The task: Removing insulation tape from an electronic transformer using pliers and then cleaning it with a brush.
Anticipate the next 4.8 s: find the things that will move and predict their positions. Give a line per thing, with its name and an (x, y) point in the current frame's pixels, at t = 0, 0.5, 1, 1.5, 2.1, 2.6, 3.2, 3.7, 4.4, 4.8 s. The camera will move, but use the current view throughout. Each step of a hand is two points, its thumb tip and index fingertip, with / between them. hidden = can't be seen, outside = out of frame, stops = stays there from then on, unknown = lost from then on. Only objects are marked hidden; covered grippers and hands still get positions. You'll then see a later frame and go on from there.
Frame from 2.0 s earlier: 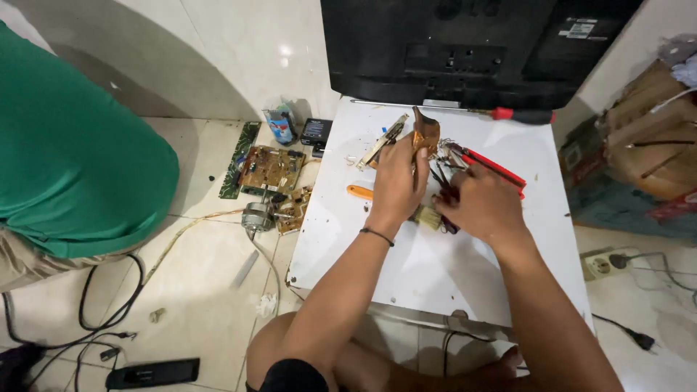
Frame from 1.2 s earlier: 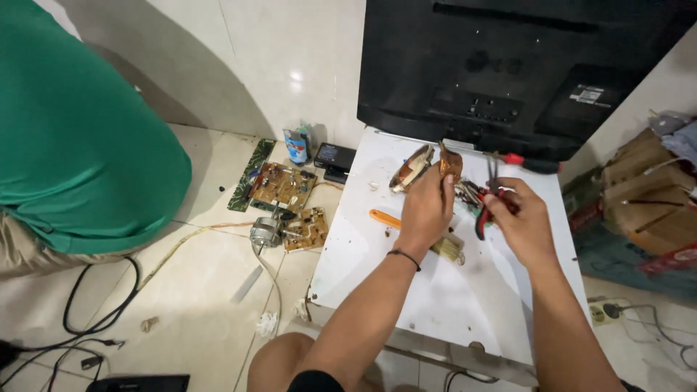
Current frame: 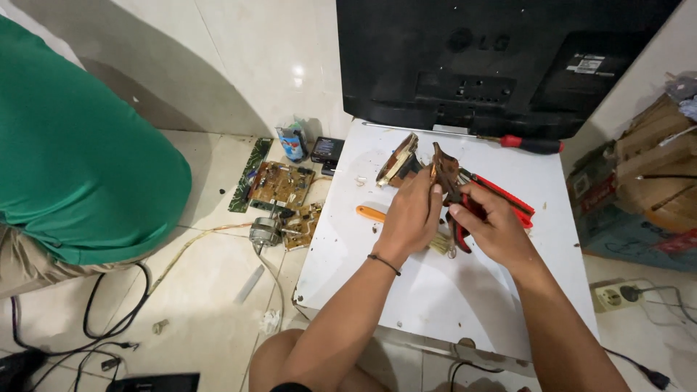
copper coil with brown tape: (444, 170) (444, 168) (434, 163) (430, 164) (438, 165) (439, 170) (441, 170) (440, 172) (433, 166) (436, 166)
red and black long-nose pliers: (460, 207) (461, 201) (461, 192) (462, 184) (452, 185) (453, 195) (458, 199) (453, 207) (449, 207) (460, 194)
left hand: (437, 184)/(438, 177) (438, 185)/(438, 179) (433, 177)/(429, 167) (434, 174)/(426, 172) (442, 184)/(431, 167) (444, 191)/(431, 173) (436, 185)/(433, 171) (433, 182)/(433, 170) (430, 176)/(426, 166) (438, 178)/(428, 166)
right hand: (452, 210)/(451, 201) (451, 211)/(459, 199) (453, 194)/(457, 188) (464, 203)/(463, 165) (457, 202)/(456, 159) (455, 200)/(461, 169) (447, 204)/(456, 199) (455, 197)/(457, 205) (449, 199)/(453, 200) (452, 201)/(459, 173)

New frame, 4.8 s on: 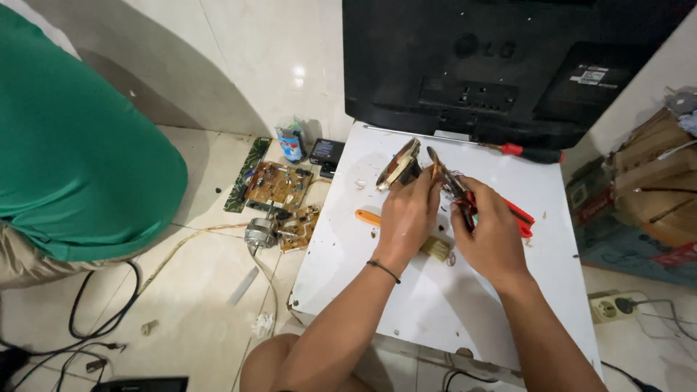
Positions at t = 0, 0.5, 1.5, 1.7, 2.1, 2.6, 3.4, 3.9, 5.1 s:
copper coil with brown tape: (438, 171) (437, 169) (443, 174) (447, 173) (446, 178) (429, 174) (427, 176) (427, 183) (428, 191)
red and black long-nose pliers: (461, 199) (459, 199) (455, 209) (455, 210) (446, 215) (460, 205) (462, 195) (461, 202) (459, 213)
left hand: (439, 183)/(430, 171) (441, 188)/(433, 171) (442, 190)/(435, 169) (443, 192)/(438, 171) (438, 187)/(441, 178) (424, 175)/(419, 169) (418, 171)/(414, 168) (418, 173)/(418, 170) (439, 182)/(432, 177)
right hand: (452, 206)/(460, 178) (456, 208)/(460, 185) (449, 202)/(455, 214) (452, 202)/(454, 215) (440, 207)/(447, 210) (444, 208)/(458, 192) (457, 201)/(460, 161) (447, 209)/(453, 163) (452, 226)/(449, 231)

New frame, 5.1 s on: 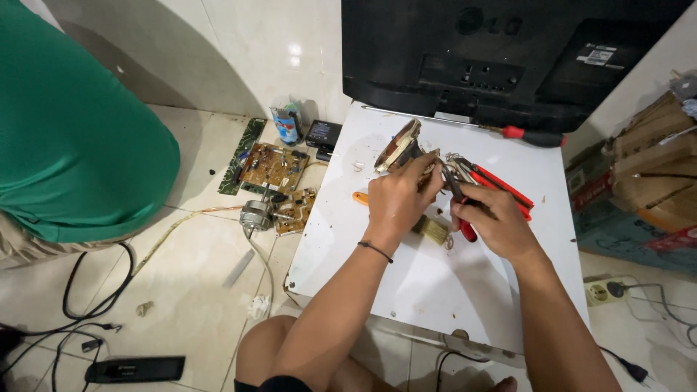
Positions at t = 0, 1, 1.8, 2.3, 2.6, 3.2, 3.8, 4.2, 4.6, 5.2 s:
copper coil with brown tape: (428, 174) (428, 193) (422, 182) (426, 190) (419, 186) (412, 184) stops
red and black long-nose pliers: (458, 197) (468, 203) (466, 201) (473, 189) (466, 189) (451, 188) stops
left hand: (439, 166)/(433, 160) (446, 177)/(442, 168) (429, 164)/(427, 163) (425, 158)/(427, 156) (406, 152)/(413, 139) (400, 153)/(408, 135) (396, 157)/(406, 141) (400, 151)/(410, 136) (402, 154)/(407, 137) (398, 157)/(409, 145)
right hand: (452, 211)/(448, 216) (462, 213)/(458, 214) (457, 214)/(458, 211) (466, 190)/(467, 184) (460, 192)/(455, 170) (453, 194)/(448, 171) (450, 197)/(451, 184) (447, 196)/(448, 180) (451, 198)/(448, 176) (454, 196)/(452, 174)

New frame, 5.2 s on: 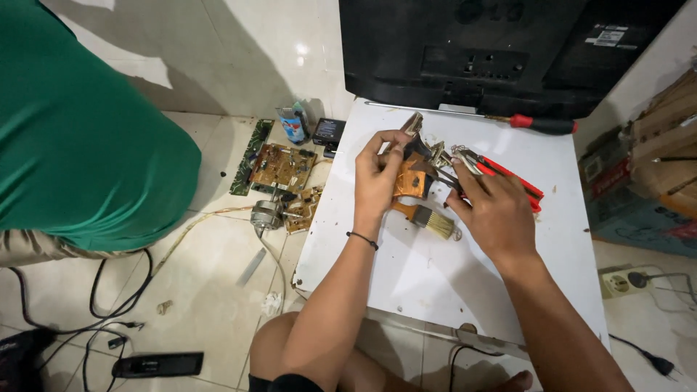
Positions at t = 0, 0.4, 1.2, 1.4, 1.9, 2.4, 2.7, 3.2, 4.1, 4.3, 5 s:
copper coil with brown tape: (412, 181) (411, 181) (407, 183) (405, 189) (403, 190) (400, 174) (403, 172) (404, 179) (397, 189) stops
red and black long-nose pliers: (456, 185) (454, 186) (452, 188) (450, 193) (453, 198) (460, 171) (451, 178) (445, 182) (449, 195) (449, 200) (447, 186)
left hand: (398, 151)/(409, 138) (402, 153)/(413, 140) (403, 155)/(408, 142) (402, 157)/(411, 147) (400, 158)/(410, 147) (384, 148)/(390, 137) (388, 150)/(394, 137) (396, 152)/(402, 143) (396, 160)/(404, 150) stops
right hand: (459, 188)/(455, 165) (460, 191)/(460, 180) (454, 189)/(455, 177) (452, 197)/(456, 186) (449, 206)/(458, 201) (458, 186)/(452, 158) (459, 188)/(456, 161) (455, 191)/(453, 167) (447, 200)/(460, 201) (442, 206)/(449, 206) (458, 189)/(464, 185)

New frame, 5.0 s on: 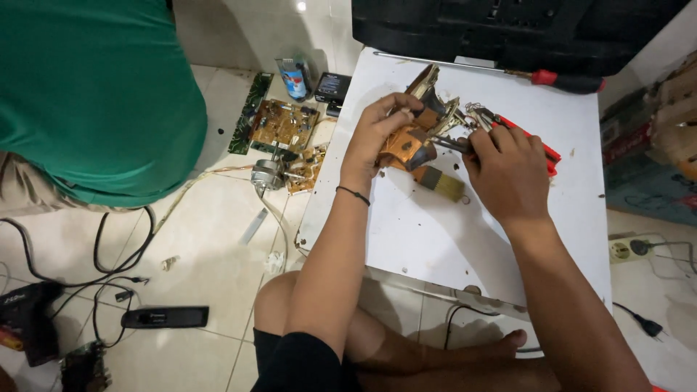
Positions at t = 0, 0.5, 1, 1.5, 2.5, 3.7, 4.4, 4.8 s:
copper coil with brown tape: (408, 147) (404, 157) (405, 149) (406, 146) (429, 152) (428, 162) (414, 135) (413, 135)
red and black long-nose pliers: (460, 146) (458, 168) (459, 155) (455, 148) (473, 146) (493, 129) (466, 134) (456, 140)
left hand: (411, 117)/(417, 107) (416, 123)/(426, 114) (411, 112)/(417, 103) (415, 115)/(426, 111) (455, 127)/(454, 106) (445, 141)/(440, 139) (405, 89)/(414, 111) (410, 90)/(416, 111)
right hand: (471, 149)/(478, 145) (446, 173)/(461, 185) (453, 164)/(460, 161) (461, 157)/(471, 147) (456, 154)/(473, 154) (478, 135)/(498, 153) (484, 140)/(470, 118) (469, 162)/(463, 129)

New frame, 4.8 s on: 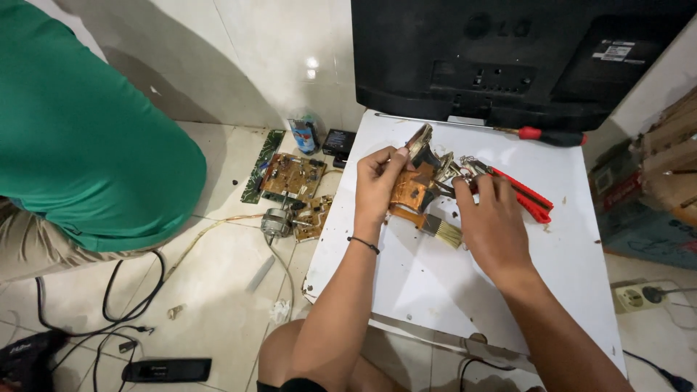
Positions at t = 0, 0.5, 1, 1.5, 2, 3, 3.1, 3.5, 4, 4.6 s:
copper coil with brown tape: (412, 189) (416, 192) (417, 195) (414, 191) (417, 196) (414, 193) (415, 194) (417, 195) (421, 197) (424, 199)
red and black long-nose pliers: (452, 193) (449, 196) (449, 202) (454, 193) (449, 198) (450, 195) (450, 196) (448, 195) (449, 197) (483, 184)
right hand: (466, 213)/(458, 183) (457, 204)/(462, 198) (453, 215)/(459, 201) (466, 206)/(461, 186) (459, 207)/(461, 201) (464, 204)/(460, 190) (464, 202)/(459, 187) (461, 204)/(458, 193) (461, 207)/(463, 199) (477, 195)/(483, 193)

